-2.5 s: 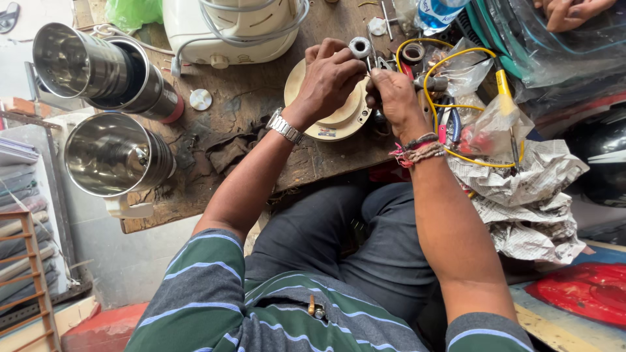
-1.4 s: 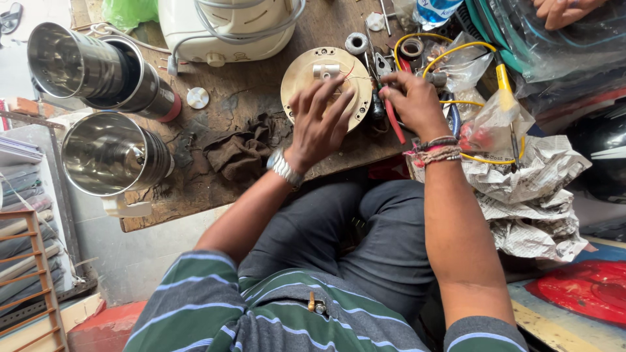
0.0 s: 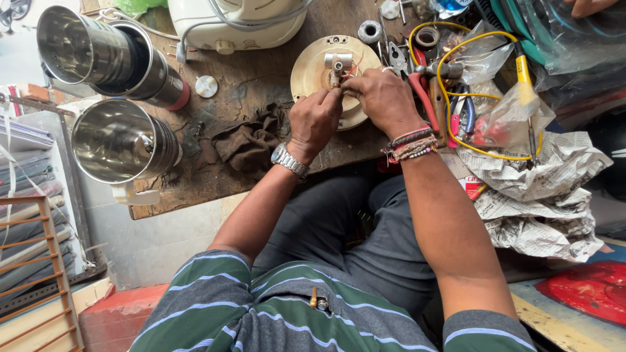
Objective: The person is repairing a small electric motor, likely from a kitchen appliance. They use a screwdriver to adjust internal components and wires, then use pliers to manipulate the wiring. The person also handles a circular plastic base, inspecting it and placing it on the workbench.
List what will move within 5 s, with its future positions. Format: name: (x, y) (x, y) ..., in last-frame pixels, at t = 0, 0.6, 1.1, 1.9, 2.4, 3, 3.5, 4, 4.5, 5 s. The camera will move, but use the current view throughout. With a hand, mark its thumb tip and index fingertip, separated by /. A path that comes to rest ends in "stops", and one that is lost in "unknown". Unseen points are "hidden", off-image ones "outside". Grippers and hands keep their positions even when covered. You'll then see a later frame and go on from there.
round cream motor housing with wires: (335, 82) (338, 79) (339, 78) (339, 76) (330, 63) (328, 62) (330, 61) (327, 62) stops
red-handled pliers: (413, 83) (413, 83) (413, 83) (401, 79) (400, 74) (408, 68) (455, 74) stops
green-handled screwdriver: hidden hidden hidden hidden hidden (392, 77) (392, 77) (388, 56) (362, 74) (350, 75)
left hand: (341, 98)/(340, 92) (331, 94)/(331, 42) (330, 87)/(340, 43) (329, 82)/(325, 43) (327, 62)/(311, 31) (326, 64)/(308, 31) (327, 63)/(309, 26) (341, 66)/(348, 25) (338, 44)/(336, 40) (337, 34)/(331, 34)
right hand: (349, 91)/(345, 86) (352, 81)/(354, 75) (352, 80)/(352, 73) (402, 57)/(403, 51) (392, 100)/(411, 63) (409, 87)/(417, 56) (407, 79)/(410, 67) (393, 71)/(395, 66) (362, 81)/(363, 67) (343, 79)/(349, 70)

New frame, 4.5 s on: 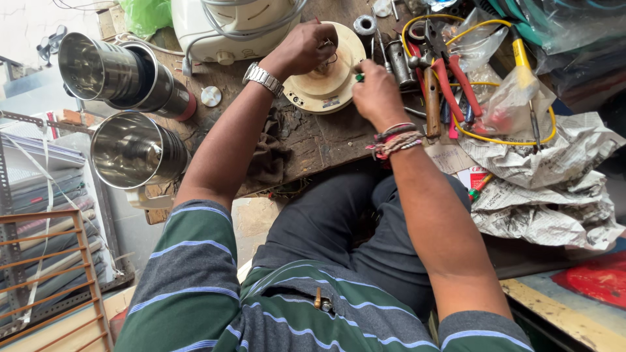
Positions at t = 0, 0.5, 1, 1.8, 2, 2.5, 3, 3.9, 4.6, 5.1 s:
green-handled screwdriver: (357, 75) (346, 77) (341, 76) (340, 72) (343, 76) (337, 70) (334, 71) (343, 69) (338, 70) (353, 52)
left hand: (333, 48)/(331, 44) (330, 38)/(325, 38) (331, 39)/(326, 41) (330, 41)/(323, 42) (330, 38)/(323, 39) (329, 40)/(323, 41) (329, 39)/(323, 42) (329, 40)/(324, 38) (332, 44)/(325, 35) (325, 73)/(287, 30)
right hand: (358, 82)/(359, 67) (340, 82)/(345, 73) (335, 83)/(340, 72) (338, 66)/(345, 72) (330, 71)/(346, 69) (337, 65)/(347, 71) (329, 68)/(345, 69) (335, 66)/(339, 68) (337, 71)/(334, 75) (337, 53)/(345, 45)

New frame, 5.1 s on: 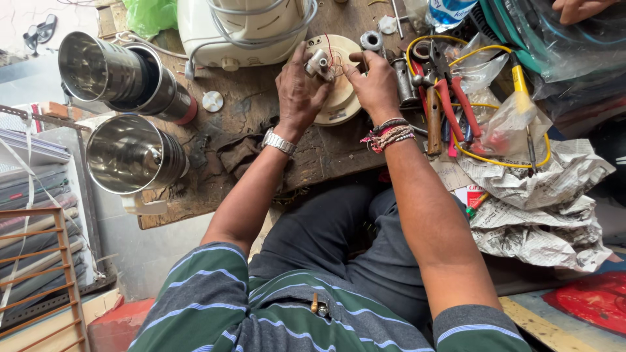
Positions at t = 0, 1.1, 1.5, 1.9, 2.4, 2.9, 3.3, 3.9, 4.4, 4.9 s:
left hand: (332, 84)/(300, 41) (324, 90)/(328, 51) (317, 84)/(316, 58) (320, 79)/(317, 72) (306, 70)/(307, 94) (322, 74)/(315, 78) (316, 72)/(308, 79) (319, 74)/(318, 92) (321, 79)/(319, 72) (313, 75)/(316, 88)
right hand: (345, 66)/(353, 59) (335, 59)/(340, 49) (327, 81)/(327, 72) (327, 82)/(329, 75) (326, 83)/(328, 80) (326, 82)/(330, 77) stops

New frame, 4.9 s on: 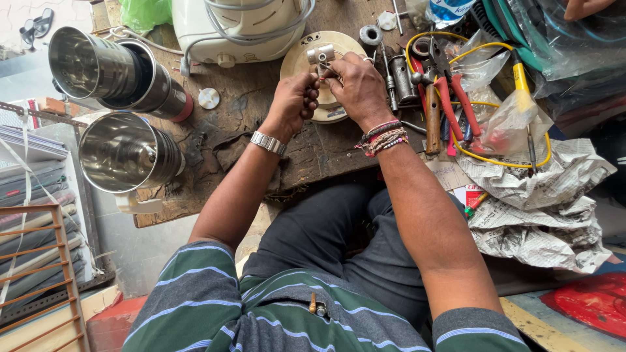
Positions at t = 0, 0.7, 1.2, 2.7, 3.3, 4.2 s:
left hand: (310, 72)/(313, 86) (321, 80)/(318, 69) (319, 83)/(310, 71) (316, 67)/(315, 60) (315, 66)/(323, 66) (321, 70)/(323, 58)

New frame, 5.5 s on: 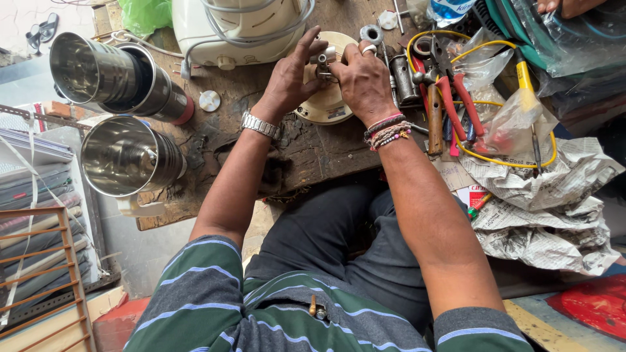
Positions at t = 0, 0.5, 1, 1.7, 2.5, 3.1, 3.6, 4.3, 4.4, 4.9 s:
green-handled screwdriver: hidden hidden hidden (348, 88) (339, 81) (341, 81) (354, 71) (349, 74) (348, 74) (359, 74)
left hand: (329, 85)/(317, 26) (331, 85)/(318, 25) (328, 85)/(319, 25) (326, 74)/(306, 37) (324, 73)/(308, 45) (324, 72)/(308, 45) (329, 77)/(317, 47) (328, 85)/(325, 44) (328, 85)/(324, 45) (331, 80)/(319, 48)
right hand: (341, 68)/(339, 69) (340, 67)/(338, 68) (338, 66)/(336, 64) (343, 92)/(346, 83) (335, 83)/(340, 80) (338, 85)/(355, 65) (341, 79)/(346, 59) (332, 77)/(334, 67) (333, 76)/(334, 65) (353, 74)/(356, 65)

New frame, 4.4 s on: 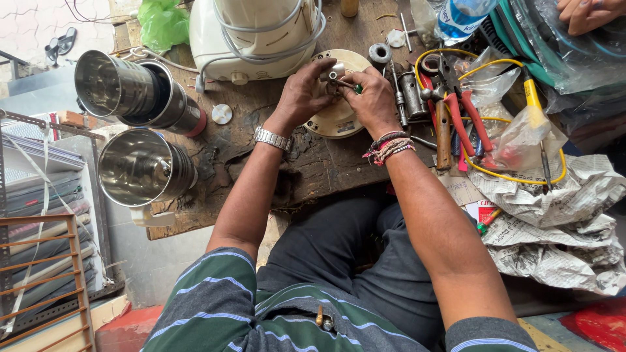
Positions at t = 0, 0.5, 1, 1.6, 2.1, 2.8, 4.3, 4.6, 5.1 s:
green-handled screwdriver: (356, 88) (367, 88) (363, 97) (361, 98) (360, 99) (358, 96) (356, 103) (353, 101) (347, 98)
right hand: (341, 90)/(343, 79) (360, 88)/(364, 80) (355, 104)/(363, 92) (352, 96)/(364, 92) (357, 98)/(365, 100) (357, 97)/(366, 100) (347, 100)/(354, 93) (352, 92)/(351, 92) (347, 106)/(350, 96)

